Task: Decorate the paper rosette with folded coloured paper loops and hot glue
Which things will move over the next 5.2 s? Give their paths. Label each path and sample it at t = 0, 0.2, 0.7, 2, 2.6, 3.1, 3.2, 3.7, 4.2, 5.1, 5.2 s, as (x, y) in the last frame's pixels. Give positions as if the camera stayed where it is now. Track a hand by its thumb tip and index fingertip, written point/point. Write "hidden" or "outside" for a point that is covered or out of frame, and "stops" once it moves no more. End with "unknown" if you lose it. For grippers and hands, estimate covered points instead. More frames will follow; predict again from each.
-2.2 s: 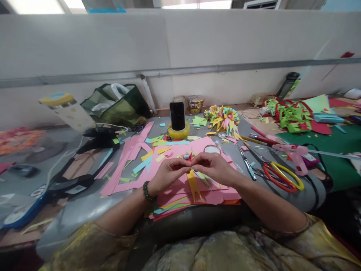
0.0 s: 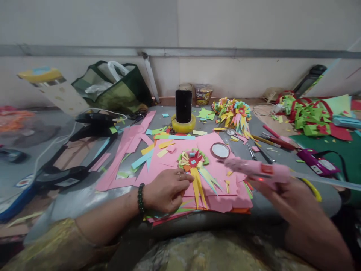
pink hot glue gun: (262, 164) (225, 171) (213, 168) (213, 168) (255, 157) (308, 152) (307, 153) (306, 158) stops
small yellow paper loop: hidden hidden hidden hidden hidden (177, 184) (176, 182) (187, 171) (212, 179) (191, 164) (191, 165)
left hand: (178, 193)/(181, 198) (178, 192)/(180, 197) (180, 194)/(180, 197) (179, 193)/(180, 196) (177, 194)/(179, 197) (175, 185)/(175, 186) (176, 182)/(172, 184) (191, 175)/(184, 175) (222, 187)/(210, 185) (193, 163)/(189, 169) (193, 166)/(190, 163)

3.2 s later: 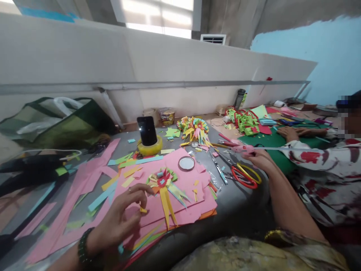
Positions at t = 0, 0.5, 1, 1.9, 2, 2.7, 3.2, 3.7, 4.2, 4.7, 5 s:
small yellow paper loop: (143, 210) (150, 194) (174, 193) (157, 185) (158, 186) (161, 190) (161, 190) (162, 192) (162, 190) (162, 190) hidden
left hand: (144, 209)/(140, 213) (154, 196)/(147, 199) (181, 198)/(174, 200) (158, 184)/(157, 191) (159, 186)/(158, 185) (158, 190)/(158, 193) (157, 195)/(156, 201) (157, 195)/(157, 199) (158, 193)/(158, 197) (159, 193)/(159, 198) (159, 190)/(159, 195)
right hand: (240, 152)/(250, 160) (254, 164)/(259, 168) (172, 194)/(169, 195) (161, 184)/(159, 187) (161, 184)/(158, 188) (168, 185)/(164, 186) (165, 186)/(167, 188) (165, 187)/(168, 189) (164, 185)/(167, 188) (164, 185)/(167, 188) (167, 185)/(168, 188)

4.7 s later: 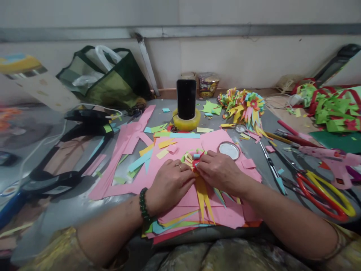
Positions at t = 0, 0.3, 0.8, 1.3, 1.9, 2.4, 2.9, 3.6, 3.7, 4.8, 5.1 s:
left hand: (194, 176)/(192, 180) (196, 175)/(194, 178) (196, 174)/(196, 176) (195, 174)/(192, 178) (194, 174)/(192, 176) (186, 175)/(189, 173) (182, 176)/(189, 169) (186, 177)/(189, 172) (186, 177)/(189, 172) (192, 174)/(191, 177) (193, 178)/(189, 180)
right hand: (198, 167)/(200, 171) (200, 168)/(201, 171) (199, 168)/(200, 171) (202, 171)/(199, 174) (203, 166)/(197, 170) (202, 170)/(198, 174) (202, 172)/(198, 176) (203, 170)/(199, 175) (205, 169)/(200, 175) (200, 167)/(200, 168) (200, 167)/(201, 168)

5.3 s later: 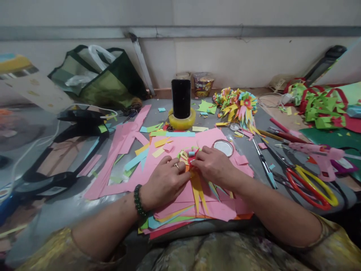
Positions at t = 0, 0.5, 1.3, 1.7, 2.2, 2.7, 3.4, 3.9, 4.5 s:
left hand: (188, 174)/(186, 178) (189, 174)/(189, 176) (180, 159)/(183, 160) (218, 196)/(228, 172) (193, 163)/(188, 171) (183, 118)/(172, 96) (187, 121)/(181, 105) (179, 119)/(172, 99) (178, 118)/(170, 99)
right hand: (193, 165)/(194, 167) (191, 175)/(189, 173) (242, 158)/(236, 159) (239, 203)/(229, 207) (251, 188)/(226, 180) (210, 114)/(200, 105) (192, 112)/(185, 109) (180, 109)/(184, 101) (177, 104)/(185, 98)

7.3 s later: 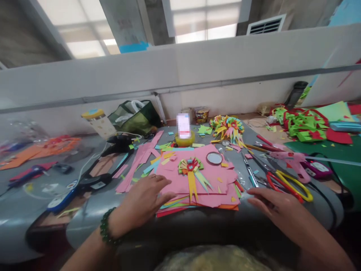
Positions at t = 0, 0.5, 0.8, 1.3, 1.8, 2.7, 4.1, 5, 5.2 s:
multicoloured paper rosette with tails: (191, 166) (193, 166) (192, 166) (192, 152) (181, 146) (164, 132) (208, 163) (201, 173) (201, 173)
left hand: (174, 192)/(172, 187) (193, 169)/(185, 165) (189, 166)/(185, 155) (191, 157)/(187, 147) (184, 153)/(179, 151) (167, 139)/(163, 138) (174, 182)/(176, 176) (171, 158)/(169, 157) (167, 152)/(163, 153)
right hand: (247, 195)/(243, 196) (227, 197)/(223, 196) (219, 183)/(216, 181) (192, 158)/(195, 142) (192, 179)/(198, 188) (204, 229)/(217, 248) (209, 168)/(209, 150) (185, 155)/(185, 151) (177, 148)/(177, 150)

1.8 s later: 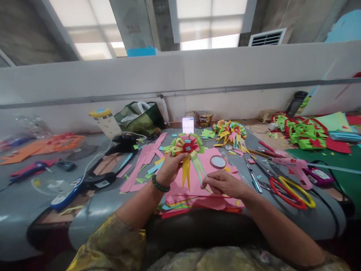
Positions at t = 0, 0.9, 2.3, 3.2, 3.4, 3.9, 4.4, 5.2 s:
multicoloured paper rosette with tails: (188, 147) (172, 133) (214, 165) (204, 175) stops
bunch of small coloured paper strips: hidden hidden hidden (174, 156) (171, 150) (150, 144) (151, 144) (157, 151)
left hand: (190, 154)/(186, 152) (175, 140)/(171, 139) (181, 182)/(181, 176) (174, 159)/(172, 158) (172, 153)/(168, 154) (152, 147)/(152, 142) (154, 146)/(154, 143) (160, 149)/(164, 147)
right hand: (199, 180)/(203, 190) (216, 227)/(226, 247) (216, 169)/(215, 152) (190, 157)/(190, 153) (181, 149)/(181, 152) (168, 152)/(168, 150) (169, 149)/(168, 149) (159, 152)/(151, 143)

